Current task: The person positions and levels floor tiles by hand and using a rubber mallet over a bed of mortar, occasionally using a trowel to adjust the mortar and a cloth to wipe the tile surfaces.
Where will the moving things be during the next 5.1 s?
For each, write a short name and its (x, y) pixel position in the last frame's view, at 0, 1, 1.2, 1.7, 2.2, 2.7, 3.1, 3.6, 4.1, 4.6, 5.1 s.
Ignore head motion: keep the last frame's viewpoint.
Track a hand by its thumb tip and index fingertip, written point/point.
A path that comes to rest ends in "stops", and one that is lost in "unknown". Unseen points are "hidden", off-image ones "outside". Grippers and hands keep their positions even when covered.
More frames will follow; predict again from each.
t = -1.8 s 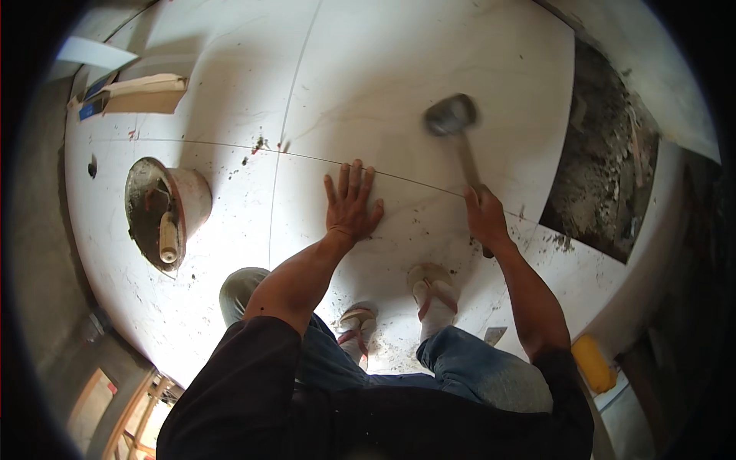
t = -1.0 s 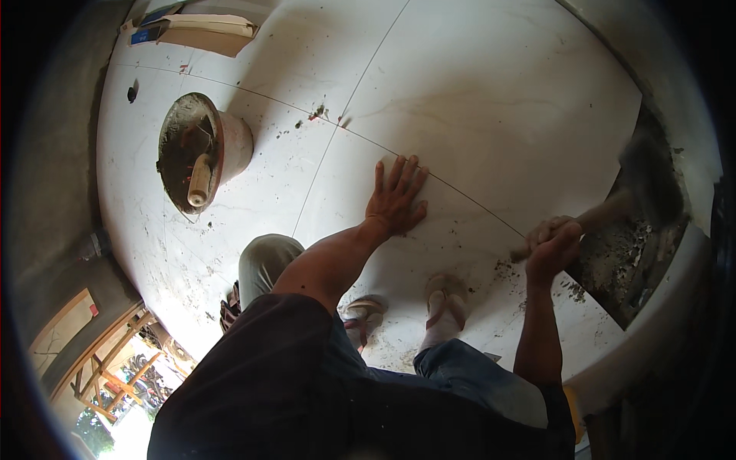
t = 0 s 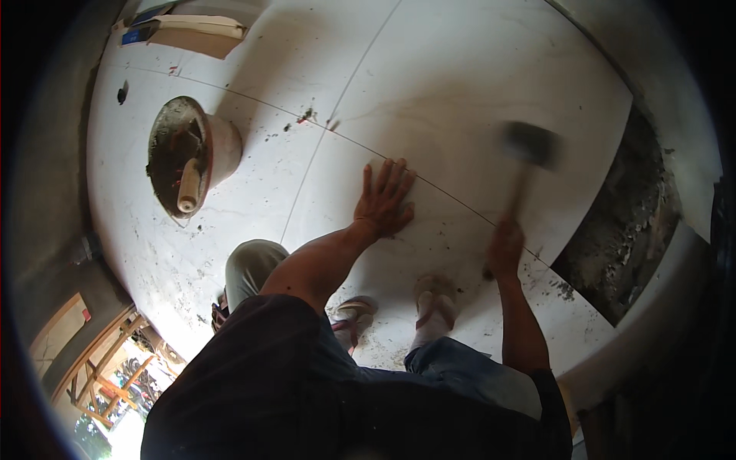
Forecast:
rubber mallet with wooden handle: (526, 164) (605, 192) (535, 172) (557, 195) (611, 244) (579, 169) (499, 163) (548, 180) (530, 158) (531, 111) (491, 105)
left hand: (407, 208)/(409, 172) (450, 233)/(460, 201) (435, 227)/(445, 194) (464, 239)/(480, 208) (456, 235)/(472, 206) (434, 216)/(450, 186) (369, 171)/(362, 137) (377, 174)/(364, 138) unknown
right hand: (516, 216)/(510, 228) (534, 224)/(517, 232) (516, 228)/(509, 242) (532, 243)/(516, 250) (538, 244)/(514, 253) (522, 225)/(502, 235) (489, 217)/(476, 227) (492, 210)/(473, 229) (479, 201)/(459, 217) (474, 184)/(456, 206) (469, 180)/(456, 194)

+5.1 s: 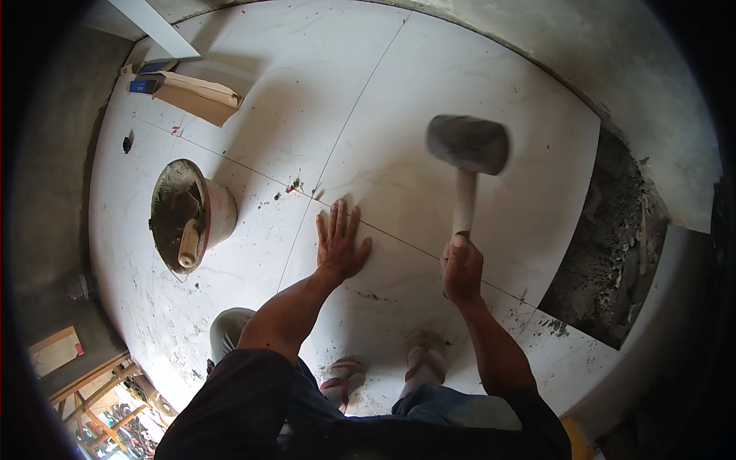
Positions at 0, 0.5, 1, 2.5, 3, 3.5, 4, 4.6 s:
rubber mallet with wooden handle: (467, 164) (473, 160) (500, 149) (528, 146) (566, 176) (610, 162) (571, 164) (574, 193)
left hand: (367, 241)/(356, 207) (396, 157)/(376, 125) (402, 128)/(380, 98) (443, 66)/(426, 41) (456, 37)/(435, 22) (393, 129)/(369, 104) (365, 156)/(328, 142) (378, 156)/(343, 141)
right hand: (449, 238)/(440, 253) (470, 218)/(462, 242) (488, 200)/(493, 215) (513, 186)/(506, 214) (521, 197)/(515, 218) (563, 198)/(535, 214) (524, 223)/(504, 252) (518, 239)/(505, 260)

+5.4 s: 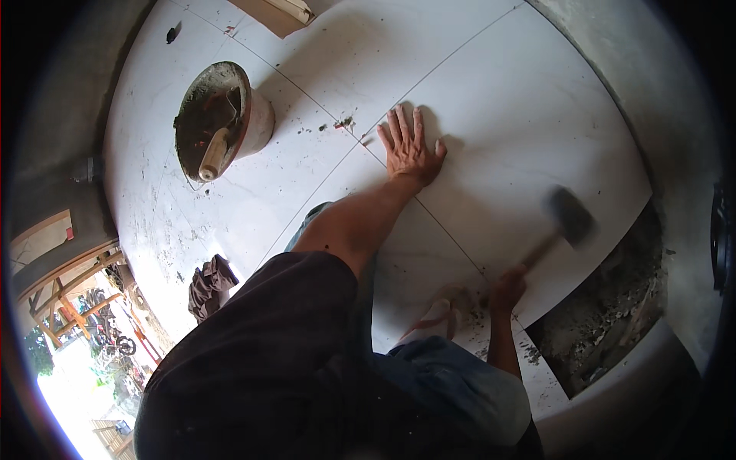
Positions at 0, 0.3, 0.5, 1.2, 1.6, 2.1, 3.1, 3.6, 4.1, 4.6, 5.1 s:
rubber mallet with wooden handle: (561, 228) (539, 210) (597, 260) (574, 192) (566, 210) (552, 208) (603, 302) (591, 376) (593, 360) (579, 361) (547, 370)
right hand: (533, 270)/(512, 278) (529, 260)/(519, 274) (539, 265)/(517, 278) (534, 246)/(524, 261) (532, 256)/(519, 268) (527, 244)/(502, 263) (557, 335)/(529, 336) (552, 389)/(529, 382) (554, 376)/(530, 371) (542, 377)/(518, 374) (517, 372)/(496, 367)

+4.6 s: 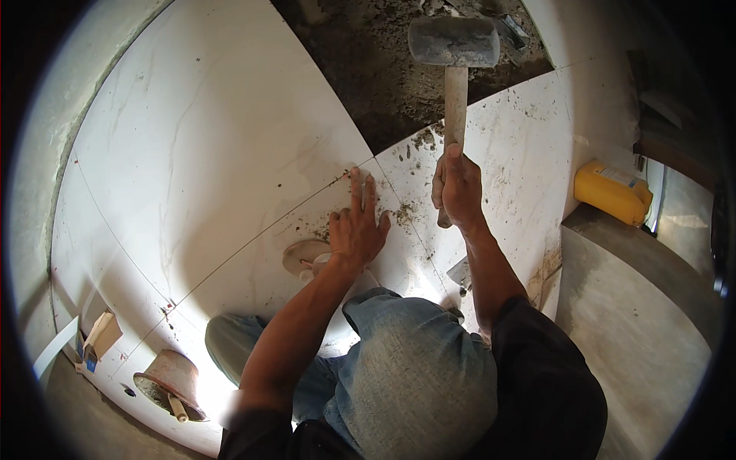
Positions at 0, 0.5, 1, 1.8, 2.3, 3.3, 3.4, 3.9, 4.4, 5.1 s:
rubber mallet with wooden handle: (455, 66) (478, 113) (493, 133) (490, 129) (490, 128) (410, 90) (378, 96) (497, 96) (377, 96) (415, 78)
left hand: (385, 218)/(369, 181) (277, 241)/(264, 222) (291, 220)/(270, 192) (363, 184)/(367, 147) (353, 195)/(370, 163) (296, 66)/(296, 43) (295, 62)/(297, 42) (292, 59)/(297, 42) (289, 57)/(296, 42) (286, 57)/(295, 41)
right hand: (458, 145)/(444, 181) (458, 167)/(443, 194) (466, 171)/(448, 194) (463, 169)/(448, 195) (462, 169)/(448, 195) (417, 155)/(411, 180) (409, 151)/(406, 178) (469, 125)/(448, 139) (436, 127)/(419, 140) (428, 133)/(431, 131)

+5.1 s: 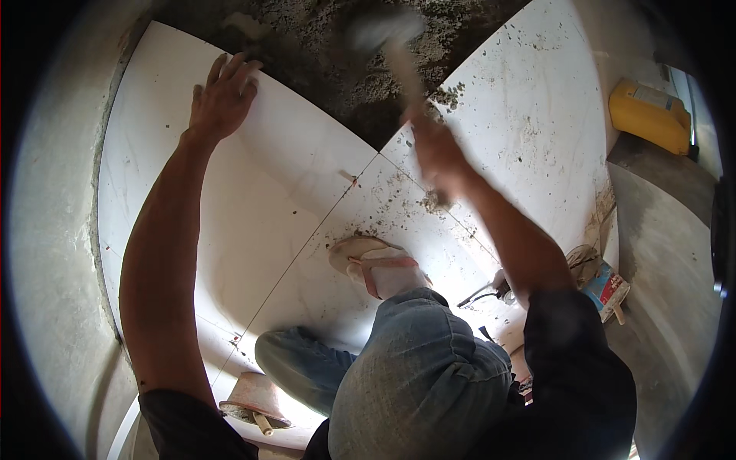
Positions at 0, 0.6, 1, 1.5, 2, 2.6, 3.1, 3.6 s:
rubber mallet with wooden handle: (393, 51) (365, 92) (448, 24) (529, 83) (527, 79) (527, 84) (373, 121) (334, 90)
left hand: (251, 82)/(254, 62) (252, 83)/(256, 63) (270, 97)/(267, 70) (368, 160)/(368, 147) (362, 138)/(369, 130) (320, 175)/(293, 147) (315, 218)/(267, 212) (306, 233)/(254, 235)
right hand: (431, 108)/(435, 104) (441, 106)/(435, 109) (442, 108)/(433, 122) (498, 127)/(493, 146) (492, 126)/(490, 143) (497, 137)/(492, 154) (408, 184)/(415, 165) (390, 165)/(401, 159)

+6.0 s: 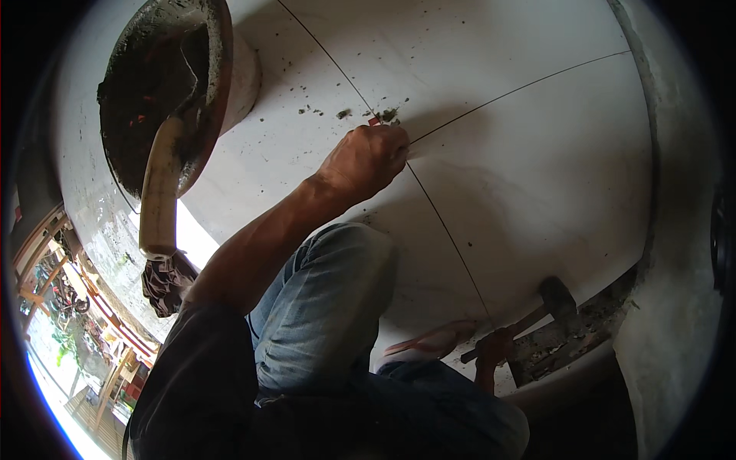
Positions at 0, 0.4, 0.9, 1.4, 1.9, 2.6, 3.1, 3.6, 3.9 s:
rubber mallet with wooden handle: (546, 308) (547, 308) (553, 308) (543, 299) (551, 382) (536, 353) (539, 355) (541, 367) (543, 358)
small red tile spacer: (405, 146) (406, 147) (408, 147) (427, 164) (427, 164) hidden hidden hidden hidden
left hand: (401, 153)/(400, 149) (375, 166)/(375, 145) (362, 188)/(396, 156) (431, 271)/(449, 248) (503, 190)/(523, 153) (498, 103)/(470, 50) stops
right hand: (510, 327)/(498, 333) (512, 326)/(499, 331) (513, 322)/(502, 329) (528, 306)/(529, 301) (559, 375)/(554, 370) (541, 349)/(539, 346) (546, 343)/(544, 342) (550, 355)/(547, 353) (550, 347)/(549, 340)

